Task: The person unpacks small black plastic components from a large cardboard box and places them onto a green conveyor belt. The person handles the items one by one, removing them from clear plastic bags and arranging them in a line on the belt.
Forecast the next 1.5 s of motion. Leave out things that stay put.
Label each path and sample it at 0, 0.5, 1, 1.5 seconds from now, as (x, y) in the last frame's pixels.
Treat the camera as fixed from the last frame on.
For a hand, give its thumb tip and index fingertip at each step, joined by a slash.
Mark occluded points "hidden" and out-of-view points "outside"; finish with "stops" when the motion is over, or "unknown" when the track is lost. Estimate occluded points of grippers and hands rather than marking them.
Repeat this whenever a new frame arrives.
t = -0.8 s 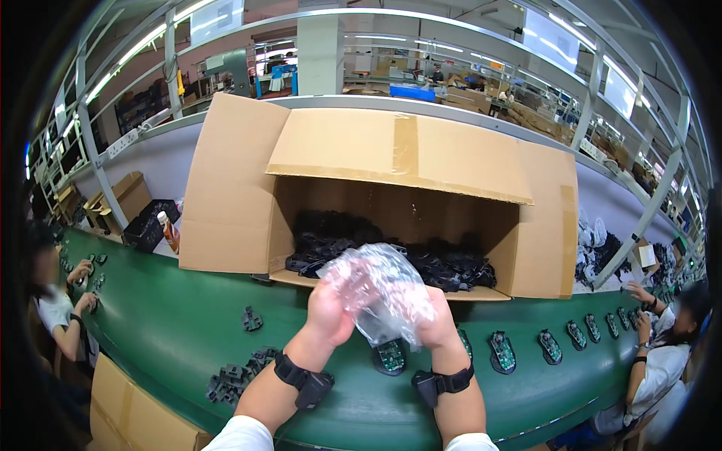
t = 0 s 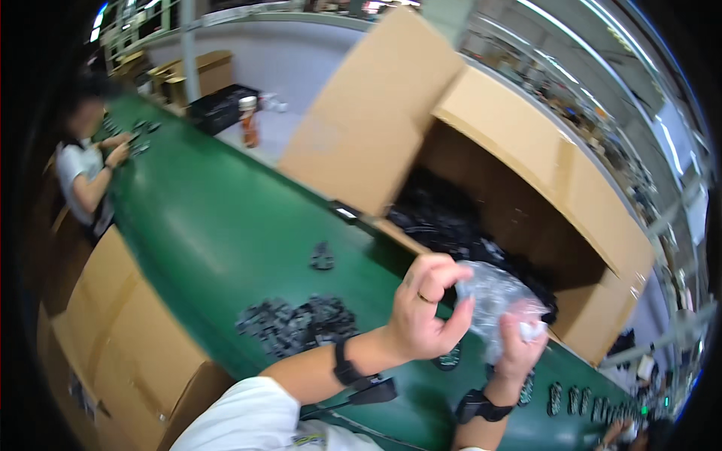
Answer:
clear plastic bag: (496, 307) (480, 320) (479, 328) (464, 308)
left hand: (472, 304)/(470, 267) (460, 300)/(460, 298) (469, 306)/(469, 313) (446, 277)/(449, 282)
right hand: (502, 316)/(509, 313) (479, 325)/(482, 318) (467, 344)/(480, 342) (481, 319)/(492, 317)

